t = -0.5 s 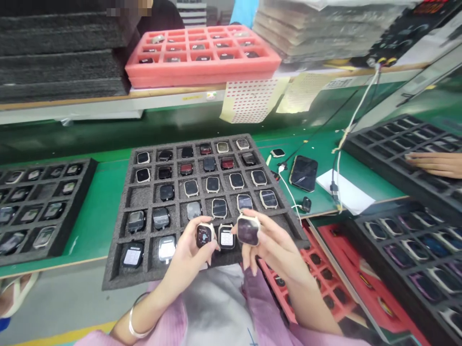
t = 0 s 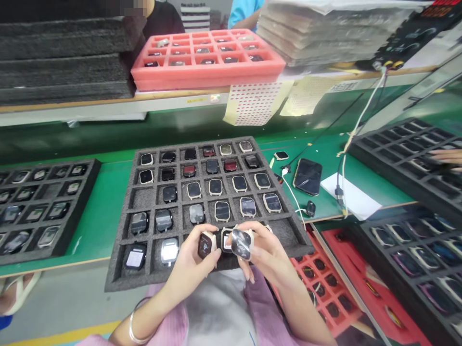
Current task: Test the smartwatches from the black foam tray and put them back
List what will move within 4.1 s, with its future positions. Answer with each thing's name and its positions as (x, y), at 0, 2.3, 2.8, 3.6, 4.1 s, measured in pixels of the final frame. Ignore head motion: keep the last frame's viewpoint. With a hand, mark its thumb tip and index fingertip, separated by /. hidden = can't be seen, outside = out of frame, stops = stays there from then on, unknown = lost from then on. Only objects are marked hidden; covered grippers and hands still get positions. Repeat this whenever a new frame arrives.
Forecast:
gold smartwatch: (242, 243) (248, 253) (238, 241) stops
right hand: (249, 245)/(239, 227) (252, 259)/(241, 235) (242, 241)/(232, 222) (240, 241)/(233, 216) (247, 237)/(236, 214)

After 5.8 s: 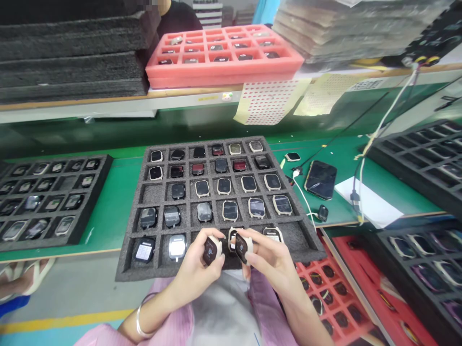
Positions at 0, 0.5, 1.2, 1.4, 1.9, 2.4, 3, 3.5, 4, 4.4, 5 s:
gold smartwatch: (212, 250) (210, 250) (211, 247) (213, 244) (218, 247) (213, 251) (200, 189) (204, 189) stops
gold smartwatch: (243, 248) (243, 247) (244, 246) (245, 244) (249, 244) (243, 243) (233, 187) (222, 188) stops
left hand: (222, 254)/(222, 236) (220, 253)/(219, 236) (223, 252)/(220, 228) (222, 249)/(220, 223) (214, 245)/(220, 224) (224, 252)/(223, 233) (208, 198)/(212, 181) (212, 195)/(216, 182) (213, 199)/(218, 186) stops
right hand: (245, 254)/(236, 230) (245, 252)/(236, 227) (247, 250)/(239, 225) (252, 243)/(240, 223) (252, 240)/(244, 218) (246, 248)/(241, 227) (239, 190)/(225, 170) (225, 192)/(213, 178) stops

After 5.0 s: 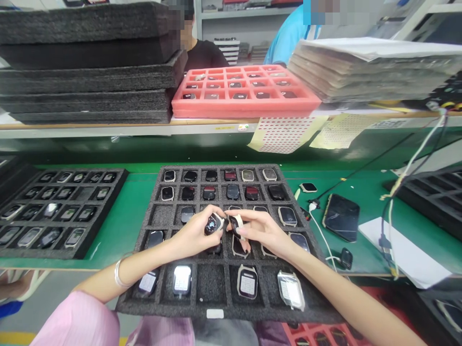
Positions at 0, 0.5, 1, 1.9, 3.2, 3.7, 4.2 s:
gold smartwatch: (214, 224) (211, 223) (214, 219) (220, 228) (220, 242) (214, 282) (214, 280)
gold smartwatch: (235, 224) (237, 223) (238, 222) (241, 226) (311, 287) stops
gold smartwatch: (300, 242) (300, 242) (300, 242) (300, 242) (299, 245) (300, 234) (252, 205)
left hand: (221, 231)/(225, 219) (218, 229)/(222, 216) (222, 228)/(224, 209) (221, 228)/(229, 216) (229, 248)/(230, 233) (208, 326)/(213, 262) (163, 237)/(161, 232)
right hand: (238, 230)/(225, 209) (239, 226)/(228, 210) (242, 223)/(229, 206) (239, 225)/(230, 209) (300, 250)/(294, 237) (294, 235)/(293, 232) (254, 204)/(244, 189)

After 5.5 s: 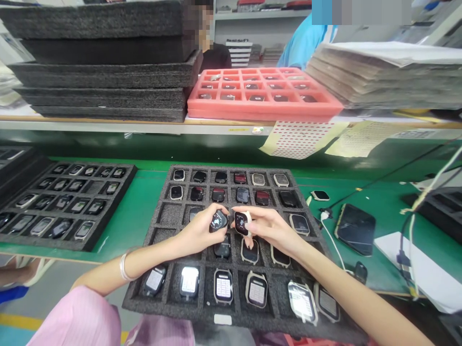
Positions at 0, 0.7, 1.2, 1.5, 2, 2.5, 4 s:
left hand: (223, 228)/(228, 214) (225, 231)/(229, 217) (223, 230)/(228, 216) (222, 228)/(225, 215) (221, 217)/(226, 205) (220, 218)/(228, 207) (221, 232)/(225, 219)

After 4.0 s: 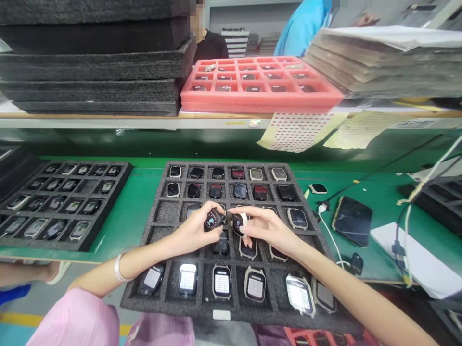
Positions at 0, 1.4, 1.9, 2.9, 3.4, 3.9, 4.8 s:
gold smartwatch: (240, 223) (243, 221) (240, 219) (244, 220) (314, 249) hidden hidden
black smartwatch: (212, 220) (212, 217) (217, 214) (218, 218) (219, 220) (211, 221) (203, 216)
gold smartwatch: (278, 251) (278, 251) (278, 251) (278, 251) (278, 251) (277, 248) (230, 218)
left hand: (219, 228)/(223, 215) (219, 225)/(223, 210) (218, 217)/(224, 203) (222, 221)/(227, 207) (227, 219)/(226, 212) (219, 232)/(217, 212) (216, 222)/(214, 206)
right hand: (240, 228)/(227, 209) (244, 228)/(230, 207) (241, 219)/(231, 206) (245, 238)/(235, 206) (318, 260)/(305, 232) (277, 242)/(282, 242) (231, 212)/(225, 207)

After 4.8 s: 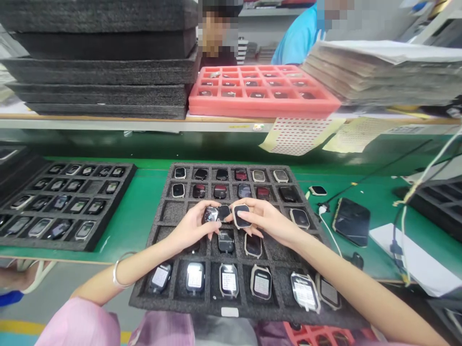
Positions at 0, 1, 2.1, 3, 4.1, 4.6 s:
gold smartwatch: (242, 215) (237, 221) (236, 223) (242, 223) (263, 244) (267, 244)
left hand: (224, 221)/(221, 206) (216, 228)/(222, 213) (214, 226)/(220, 210) (216, 225)/(224, 209) (217, 224)/(222, 212) (217, 231)/(219, 213)
right hand: (238, 211)/(231, 206) (241, 224)/(226, 210) (238, 227)/(225, 213) (241, 223)/(230, 211) (265, 257)/(252, 231) (250, 249)/(245, 238)

